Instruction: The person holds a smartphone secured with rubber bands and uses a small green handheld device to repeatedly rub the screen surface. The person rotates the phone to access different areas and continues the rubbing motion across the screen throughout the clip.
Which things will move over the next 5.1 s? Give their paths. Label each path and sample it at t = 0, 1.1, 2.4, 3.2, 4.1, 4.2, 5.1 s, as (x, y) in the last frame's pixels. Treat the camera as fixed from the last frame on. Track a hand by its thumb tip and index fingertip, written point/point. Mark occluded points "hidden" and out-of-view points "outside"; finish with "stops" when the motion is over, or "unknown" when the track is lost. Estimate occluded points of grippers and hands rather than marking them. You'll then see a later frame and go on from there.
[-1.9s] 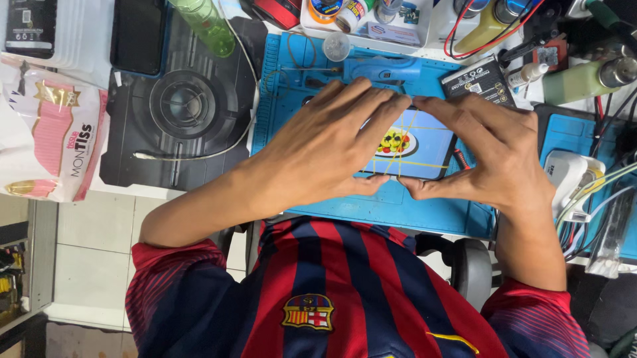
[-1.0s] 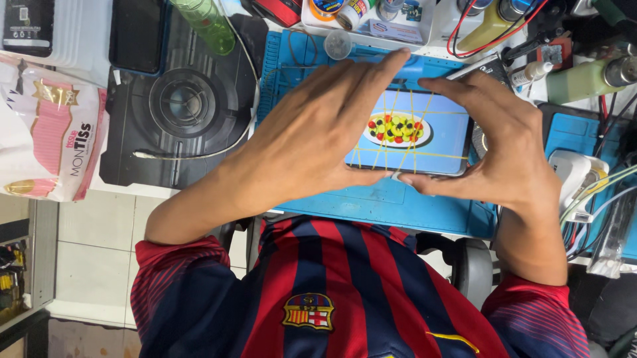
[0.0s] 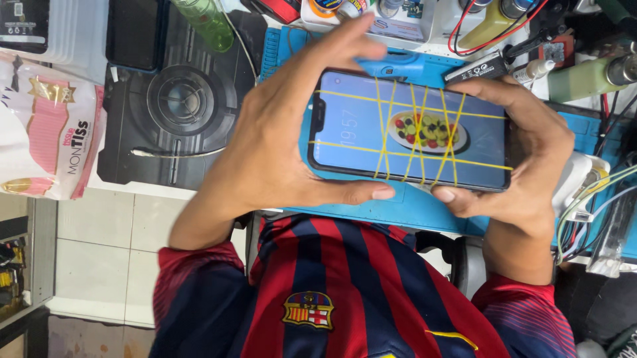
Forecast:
smartphone wrapped in yellow rubber bands: (410, 130) (433, 141) (426, 138) (427, 137) (426, 109) stops
left hand: (382, 193)/(351, 29) (400, 197)/(374, 39) (401, 179)/(392, 98) (404, 188)/(397, 95) (401, 163)/(373, 38) (399, 161)/(372, 40) (417, 158)/(373, 45)
right hand: (436, 182)/(464, 89) (457, 201)/(485, 98) (442, 152)/(510, 123) (436, 152)/(509, 116) (442, 155)/(496, 75) (446, 155)/(498, 74) (449, 155)/(497, 74)

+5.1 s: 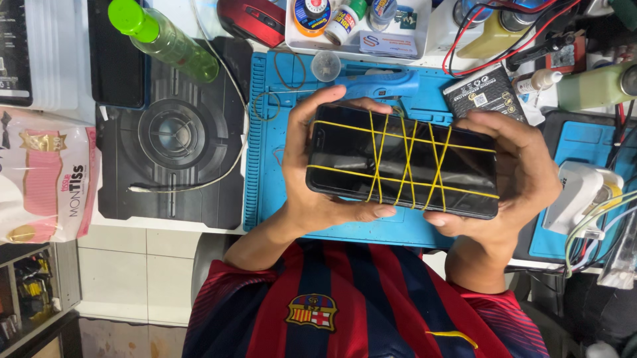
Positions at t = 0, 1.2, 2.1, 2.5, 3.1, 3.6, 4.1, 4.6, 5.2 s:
smartphone wrapped in yellow rubber bands: (402, 161) (405, 160) (331, 134) (356, 163) (378, 207) (386, 229) (381, 240) (382, 246) (386, 245)
left hand: (395, 212)/(341, 97) (393, 207)/(339, 97) (321, 171)/(332, 86) (348, 215)/(358, 109) (394, 271)/(364, 151) (424, 283)/(389, 169) (336, 238)/(384, 190) (332, 234)/(383, 198) (342, 257)/(386, 197)
right hand: (428, 211)/(486, 113) (434, 211)/(487, 110) (390, 221)/(422, 127) (441, 177)/(431, 126) (420, 163)/(427, 126) (437, 165)/(446, 129) (428, 292)/(476, 302) (428, 291)/(463, 301) (427, 284)/(455, 313)

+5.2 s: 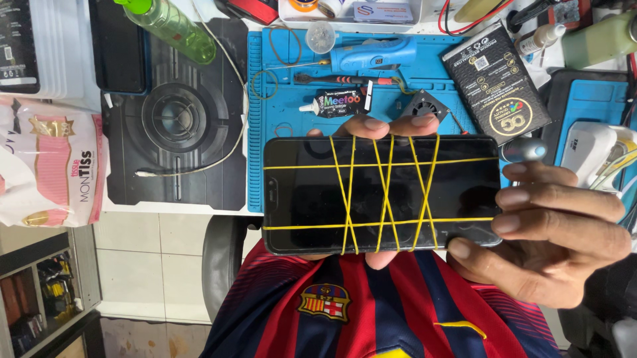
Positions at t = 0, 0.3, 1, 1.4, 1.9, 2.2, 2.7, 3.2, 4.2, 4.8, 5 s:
smartphone wrapped in yellow rubber bands: (382, 194) (382, 194) (318, 108) (328, 82) (381, 94) (373, 93) (363, 89) (389, 95) (378, 101) (375, 105) (380, 112)
small green and black device with fan: (425, 108) (425, 108) (419, 115) (417, 117) (422, 113) (425, 69) (500, 138) (438, 214) (441, 157) (416, 198) (459, 128)
left hand: (337, 204)/(378, 141) (331, 192)/(374, 146) (298, 153)/(325, 67) (304, 86)/(337, 61) (361, 89)/(395, 94) (355, 88)/(397, 87) (342, 68)/(404, 69) (369, 75)/(420, 44) (362, 83)/(413, 54) (360, 91)/(403, 45) (366, 98)/(410, 48)
right hand: (429, 238)/(457, 258) (432, 243)/(459, 258) (412, 173)/(531, 83) (407, 142)/(424, 91) (413, 151)/(443, 72) (415, 124)/(449, 4) (489, 169)/(539, 52) (422, 189)/(510, 126) (427, 141)/(492, 90) (402, 172)/(459, 131) (426, 141)/(512, 56)

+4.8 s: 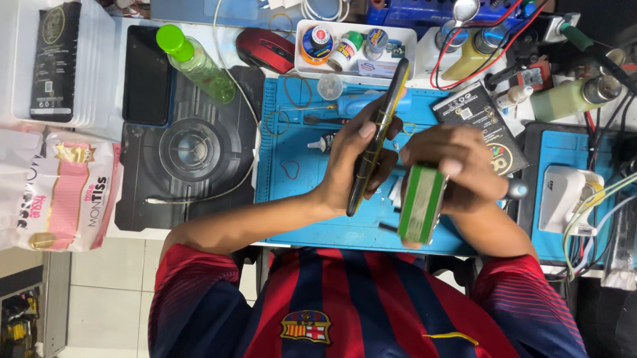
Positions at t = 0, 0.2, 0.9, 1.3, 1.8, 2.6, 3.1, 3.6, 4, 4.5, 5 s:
smartphone wrapped in yellow rubber bands: (378, 137) (383, 142) (387, 142) (390, 142) (391, 141) (386, 141) (389, 143) (389, 146) (387, 146) (384, 155) (379, 167)
small green and black device with fan: (420, 204) (450, 150) (430, 182) (456, 149) (454, 144) (403, 211) (405, 210) (407, 211) (430, 185) (507, 163) (433, 188)
left hand: (368, 124)/(399, 93) (374, 129)/(404, 96) (379, 132)/(404, 95) (381, 131)/(405, 93) (382, 129)/(405, 92) (379, 129)/(402, 94) (381, 130)/(404, 95) (383, 133)/(406, 98) (379, 135)/(406, 96) (377, 139)/(415, 126) (367, 153)/(408, 156)
right hand: (403, 191)/(450, 153) (421, 165)/(483, 101) (411, 179)/(453, 135) (421, 164)/(483, 99) (413, 156)/(471, 109) (398, 181)/(429, 164) (400, 186)/(434, 168) (405, 189)/(437, 166) (412, 182)/(460, 141) (453, 198)/(573, 113) (407, 215)/(452, 163)

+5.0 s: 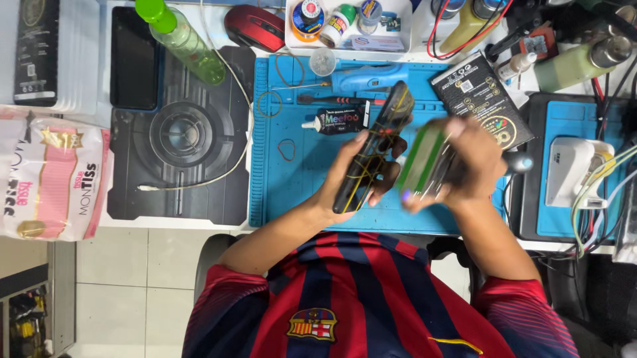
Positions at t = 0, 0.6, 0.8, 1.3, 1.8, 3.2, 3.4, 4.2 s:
smartphone wrapped in yellow rubber bands: (374, 147) (367, 136) (368, 137) (371, 139) (371, 144) (376, 148) stops
small green and black device with fan: (429, 164) (426, 160) (400, 169) (397, 176) (401, 178) (394, 200) (435, 150) (422, 161)
left hand: (360, 132)/(405, 134) (355, 124)/(394, 118) (355, 124)/(391, 118) (362, 127)/(391, 115) (364, 130)/(391, 113) (372, 134)/(391, 114) stops
right hand: (403, 193)/(448, 135) (398, 193)/(453, 126) (376, 196)/(425, 137) (385, 204)/(424, 140) (386, 206)/(434, 146) (397, 205)/(422, 165) (407, 183)/(458, 128) (402, 193)/(447, 129)

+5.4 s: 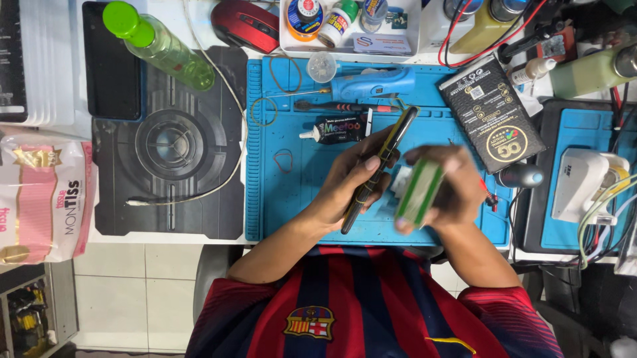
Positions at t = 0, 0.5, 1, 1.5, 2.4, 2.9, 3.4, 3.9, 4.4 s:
smartphone wrapped in yellow rubber bands: (379, 169) (377, 169) (377, 167) (371, 164) (380, 173) (382, 175) (379, 168) (383, 187) (390, 191)
small green and black device with fan: (420, 193) (428, 183) (439, 155) (424, 184) (437, 186) (428, 214) (435, 230) (443, 223) (423, 233)
left hand: (374, 160)/(396, 129) (372, 158)/(395, 128) (374, 157)/(394, 126) (364, 156)/(387, 124) (374, 167)/(397, 138) (375, 166)/(401, 136) (369, 159)/(405, 150) (373, 177)/(408, 144) (387, 181)/(412, 149)
right hand: (397, 223)/(449, 160) (399, 218)/(456, 157) (405, 188)/(477, 127) (399, 216)/(452, 153) (406, 221)/(467, 161) (408, 188)/(452, 171) (397, 253)/(470, 202) (446, 202)/(481, 187) (416, 208)/(445, 201)

